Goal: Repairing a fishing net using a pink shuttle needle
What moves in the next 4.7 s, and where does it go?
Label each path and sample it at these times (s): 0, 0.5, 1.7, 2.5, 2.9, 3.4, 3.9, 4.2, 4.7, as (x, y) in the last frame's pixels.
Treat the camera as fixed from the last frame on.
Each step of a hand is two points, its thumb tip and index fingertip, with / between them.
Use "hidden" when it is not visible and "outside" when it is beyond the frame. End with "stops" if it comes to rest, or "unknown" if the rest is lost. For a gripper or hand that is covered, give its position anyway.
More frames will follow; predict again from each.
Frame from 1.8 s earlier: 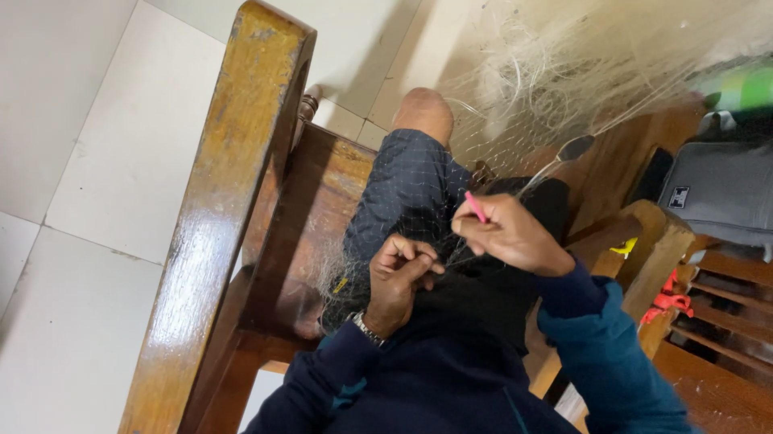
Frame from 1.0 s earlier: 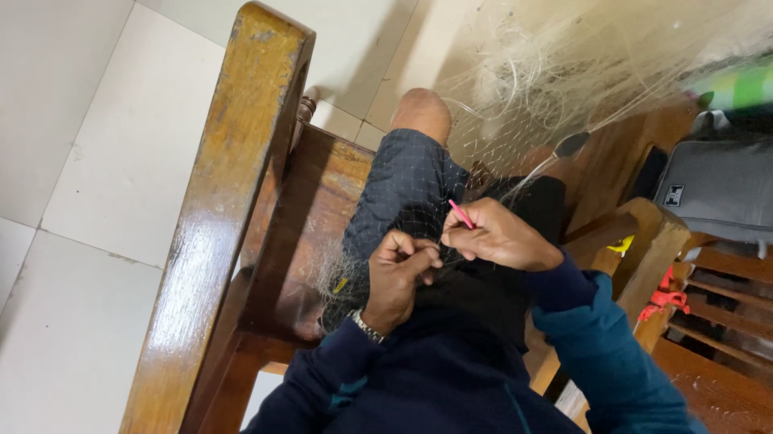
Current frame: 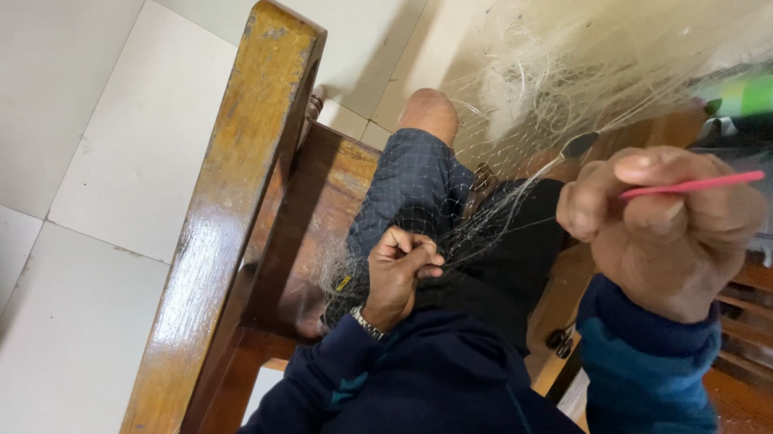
pink shuttle needle: (676, 187) (495, 222) (530, 93) (450, 146) (444, 103) (400, 117) (468, 128) (510, 139) (503, 98)
translucent fishing net: (550, 106) (551, 105) (513, 111) (521, 73) (498, 136) (539, 80) (557, 96) (593, 102) (605, 91)
left hand: (432, 247)/(407, 254) (432, 250)/(407, 259) (398, 228)/(375, 240) (404, 235)/(379, 244) (406, 237)/(385, 226) (388, 237)/(388, 242) (391, 235)/(382, 242) (405, 232)/(394, 239) (455, 250)/(451, 237)
right hand: (640, 204)/(617, 171) (508, 225)/(495, 219) (532, 92)/(525, 87) (464, 133)/(457, 136) (466, 100)/(447, 93) (420, 110)/(398, 107) (475, 130)/(466, 123) (517, 137)/(508, 130) (506, 103)/(497, 97)

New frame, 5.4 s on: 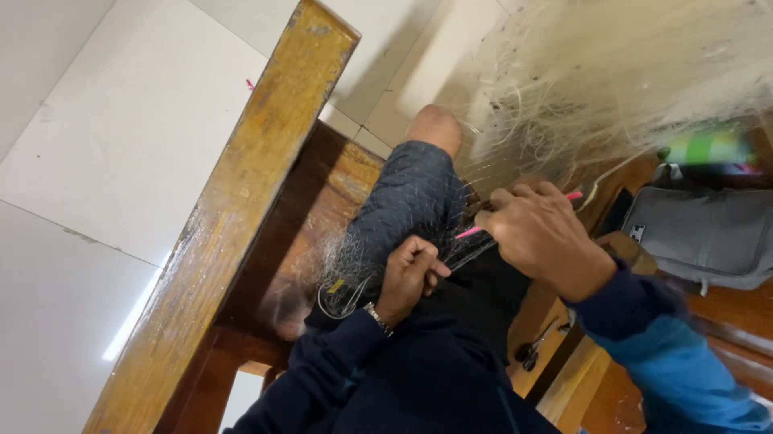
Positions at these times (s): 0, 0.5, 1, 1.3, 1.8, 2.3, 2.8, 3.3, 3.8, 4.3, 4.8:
pink shuttle needle: (478, 228) (459, 239) (423, 245) (390, 240) (316, 290) (301, 282) (296, 297) (294, 304) (304, 316) (466, 231) (458, 256)
translucent fishing net: (562, 121) (550, 121) (547, 118) (552, 118) (551, 131) (547, 129) (548, 128) (549, 130) (547, 130) (542, 120) (541, 120)
right hand: (501, 225)/(485, 227) (474, 236)/(473, 241) (430, 244)/(418, 246) (406, 242)/(400, 243) (299, 298)/(271, 302) (282, 287)/(255, 293) (281, 305)/(253, 308) (283, 310)/(253, 313) (292, 321)/(274, 322) (477, 235)/(467, 227) (469, 262)/(462, 255)

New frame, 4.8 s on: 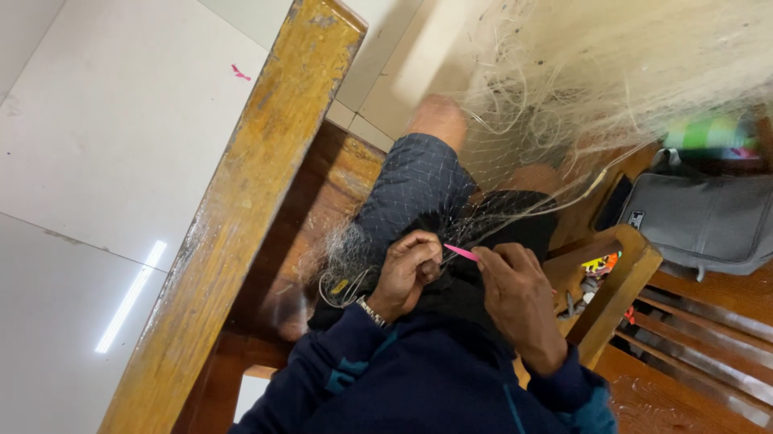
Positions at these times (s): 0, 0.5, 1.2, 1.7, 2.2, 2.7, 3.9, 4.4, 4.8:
pink shuttle needle: (469, 254) (452, 247) (469, 211) (317, 340) (264, 356) (258, 300) (440, 244) (394, 287) (305, 388)
translucent fishing net: (556, 111) (555, 110) (562, 111) (565, 110) (570, 115) stops
left hand: (439, 248)/(441, 248) (444, 253)/(445, 253) (450, 253)/(451, 255) (440, 262)/(439, 267) (442, 264)/(438, 271) (435, 254)/(437, 264) (432, 240)/(438, 262) (436, 251)/(445, 257) (436, 248)/(437, 273)
right hand: (481, 260)/(472, 253) (465, 256)/(459, 244) (470, 209)/(462, 212) (332, 341)/(326, 350) (289, 360)/(272, 335) (286, 314)/(275, 306) (457, 250)/(448, 236) (409, 280)/(408, 282) (323, 382)/(319, 380)

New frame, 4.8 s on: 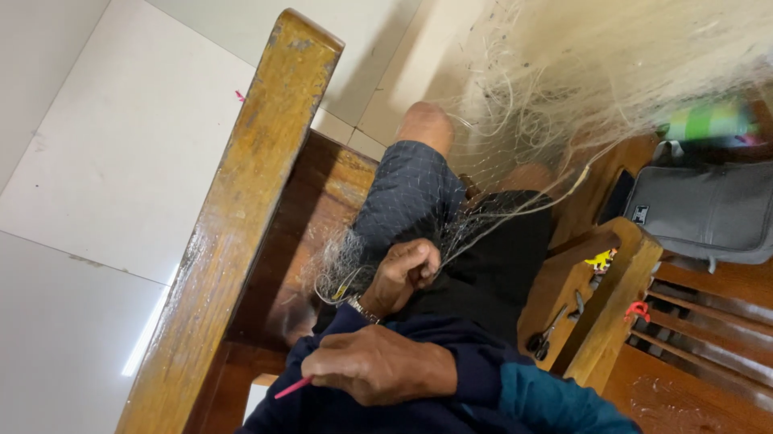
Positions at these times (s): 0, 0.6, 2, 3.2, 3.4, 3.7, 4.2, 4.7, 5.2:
pink shuttle needle: (300, 383) (483, 255) (489, 271) (475, 257) (473, 254) (469, 252) (468, 250) (452, 237) (424, 240)
translucent fishing net: (543, 111) (543, 113) (549, 126) (547, 125) (542, 122) (538, 124) (539, 126) (528, 120) (523, 117)
left hand: (426, 247)/(430, 272) (424, 251)/(427, 257) (414, 226)/(419, 233) (398, 229)/(404, 235) (397, 226)/(400, 233) (392, 221)/(393, 230) (397, 228)/(396, 235) (389, 229)/(385, 242) (385, 226)/(386, 234)
right hand: (317, 377)/(313, 375) (468, 264)/(469, 251) (455, 271)/(452, 277) (441, 261)/(440, 270) (442, 258)/(440, 266) (436, 252)/(436, 261) (437, 254)/(436, 262) (466, 246)/(449, 224) (437, 230)/(439, 244)

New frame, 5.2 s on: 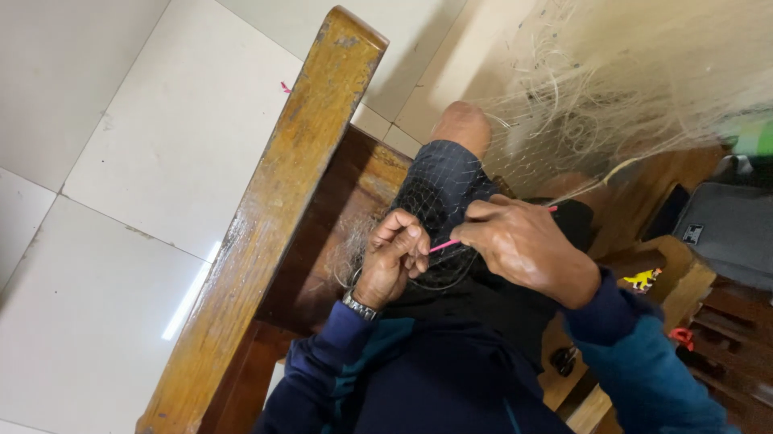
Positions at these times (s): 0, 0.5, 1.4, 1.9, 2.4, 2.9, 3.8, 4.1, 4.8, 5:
pink shuttle needle: (454, 242) (461, 248) (456, 251) (377, 326) (549, 141) (425, 118) (348, 98) (334, 86) (446, 199) (460, 250)
translucent fishing net: (570, 123) (574, 124) (574, 126) (577, 126) (630, 97) (575, 115) (575, 112) (576, 111) (574, 107) (574, 114)
left hand: (416, 225)/(416, 233) (420, 227)/(420, 234) (423, 230)/(424, 237) (433, 239)/(433, 246) (437, 239)/(431, 252) (416, 237)/(406, 230) (434, 235)/(434, 235) (433, 240)/(433, 240) (428, 245)/(427, 242) (431, 248)/(429, 246)
right hand: (469, 234)/(470, 247) (470, 240)/(468, 248) (464, 250)/(449, 245) (396, 319)/(385, 308) (539, 143)/(535, 142) (420, 117)/(415, 114) (348, 120)/(349, 115) (337, 113)/(335, 110) (477, 199)/(448, 192) (478, 263)/(467, 244)

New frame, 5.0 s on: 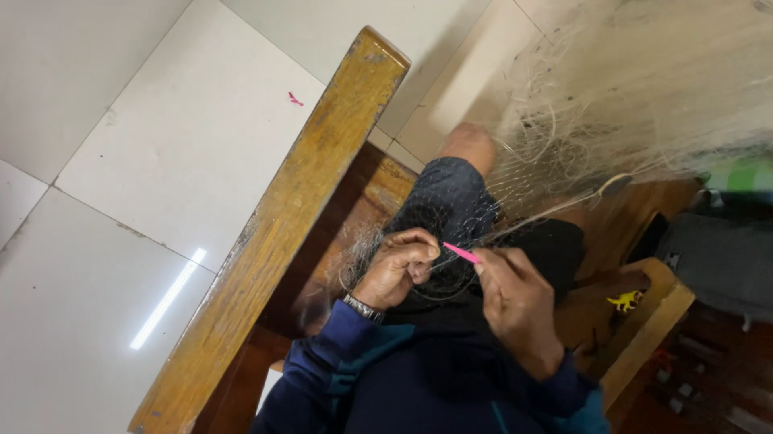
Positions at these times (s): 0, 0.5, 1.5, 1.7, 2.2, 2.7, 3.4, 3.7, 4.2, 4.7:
pink shuttle needle: (467, 256) (462, 262) (465, 242) (377, 193) (234, 334) (278, 312) (480, 240) (467, 236) (446, 240) (412, 255)
left hand: (436, 254)/(435, 252) (440, 255)/(438, 255) (450, 259)/(452, 257) (443, 255)/(442, 255) (429, 252)/(425, 257) (427, 243)/(427, 246) (423, 234)/(426, 238) (420, 235)/(423, 241) (414, 236)/(416, 239) (425, 241)/(431, 242)
right hand: (484, 268)/(473, 250) (474, 273)/(468, 259) (460, 239)/(453, 230) (388, 228)/(375, 220) (270, 315)/(250, 317) (272, 318)/(257, 318) (487, 242)/(477, 230) (472, 239)/(468, 233) (452, 237)/(446, 236) (422, 253)/(417, 250)

